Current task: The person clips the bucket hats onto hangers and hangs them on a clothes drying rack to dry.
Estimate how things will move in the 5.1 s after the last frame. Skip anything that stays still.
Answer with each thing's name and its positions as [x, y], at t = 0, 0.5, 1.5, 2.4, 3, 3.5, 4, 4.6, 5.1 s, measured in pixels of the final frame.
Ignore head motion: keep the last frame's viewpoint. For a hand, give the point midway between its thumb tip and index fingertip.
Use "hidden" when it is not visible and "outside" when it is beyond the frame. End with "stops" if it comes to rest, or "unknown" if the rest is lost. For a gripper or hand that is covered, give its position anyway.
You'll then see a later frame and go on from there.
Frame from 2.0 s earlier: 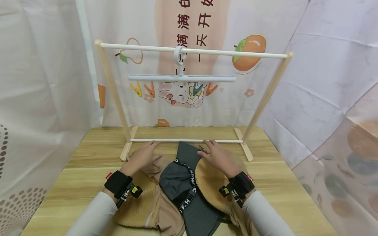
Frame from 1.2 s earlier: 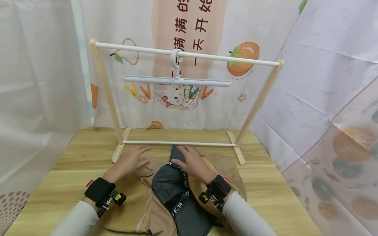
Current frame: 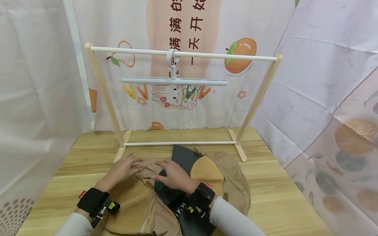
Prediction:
left hand: [145, 166] [139, 174] [136, 179] [139, 182] stops
right hand: [156, 171] [145, 181] [131, 207] [135, 210] [136, 212] stops

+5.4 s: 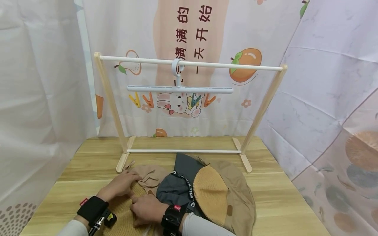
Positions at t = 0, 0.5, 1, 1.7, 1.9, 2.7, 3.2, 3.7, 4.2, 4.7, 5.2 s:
left hand: [140, 190] [141, 190] [141, 190] [142, 190] [142, 188] [133, 187] [126, 192] [120, 191] [126, 191] [128, 188] [129, 184]
right hand: [135, 223] [135, 223] [135, 222] [132, 221] [133, 221] [133, 212] [136, 204] [140, 199] [140, 200] [138, 202] [133, 199]

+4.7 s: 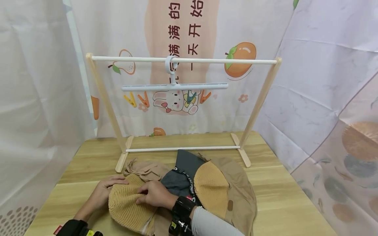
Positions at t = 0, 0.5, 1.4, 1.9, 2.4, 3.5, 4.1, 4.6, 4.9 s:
tan bucket hat with knitted crown: [137, 202] [138, 201] [142, 197] [144, 195] [144, 192] [143, 182] [150, 173] [155, 170] [161, 170]
left hand: [127, 188] [128, 183] [131, 168] [133, 161] [134, 155] [138, 139] [148, 131] [151, 128] [151, 127]
right hand: [137, 200] [132, 198] [136, 186] [139, 178] [139, 176] [142, 164] [150, 155] [155, 152] [158, 151]

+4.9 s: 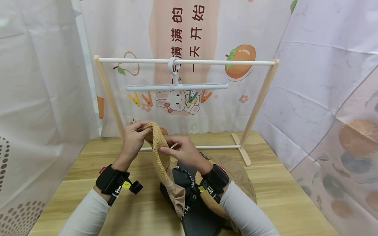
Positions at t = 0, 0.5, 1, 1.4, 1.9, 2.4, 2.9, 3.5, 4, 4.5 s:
tan bucket hat with knitted crown: [164, 166] [170, 165] [173, 162] [176, 158] [180, 156] [184, 155] [186, 152] [191, 151] stops
left hand: [155, 125] [163, 127] [165, 125] [170, 122] [176, 121] [181, 119] [186, 117] [190, 114] stops
right hand: [162, 148] [171, 140] [177, 134] [181, 130] [185, 126] [190, 121] [196, 115] [207, 107] [209, 101] [208, 96]

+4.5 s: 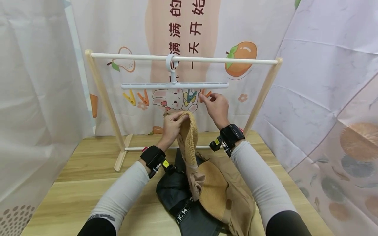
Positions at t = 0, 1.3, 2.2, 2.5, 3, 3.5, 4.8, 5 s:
tan bucket hat with knitted crown: [190, 152] [190, 152] [195, 147] [195, 146] [198, 144] stops
pale blue hanger with colored clips: [174, 85] [171, 86] [169, 87] [169, 87] [170, 87] [170, 87] [165, 86] [165, 87]
left hand: [191, 113] [195, 114] [199, 108] [200, 106] [200, 104] [200, 105] [192, 108] [191, 108]
right hand: [208, 96] [205, 95] [203, 97] [203, 98] [204, 97] [206, 98] [207, 125] [210, 126]

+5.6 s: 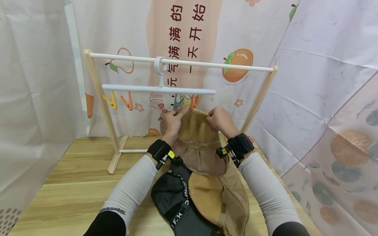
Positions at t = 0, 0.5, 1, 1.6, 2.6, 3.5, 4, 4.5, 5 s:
tan bucket hat with knitted crown: [198, 139] [197, 128] [199, 128] [201, 130] [204, 131] [201, 131] [201, 130] [198, 130] [198, 131]
pale blue hanger with colored clips: [161, 89] [159, 88] [163, 89] [175, 89] [183, 89] stops
left hand: [190, 108] [191, 109] [191, 113] [195, 118] [194, 126] [186, 132] [184, 135] [184, 136] [183, 141]
right hand: [215, 119] [213, 115] [212, 117] [217, 121] [222, 122] [221, 123] [219, 129] [212, 133] [207, 139]

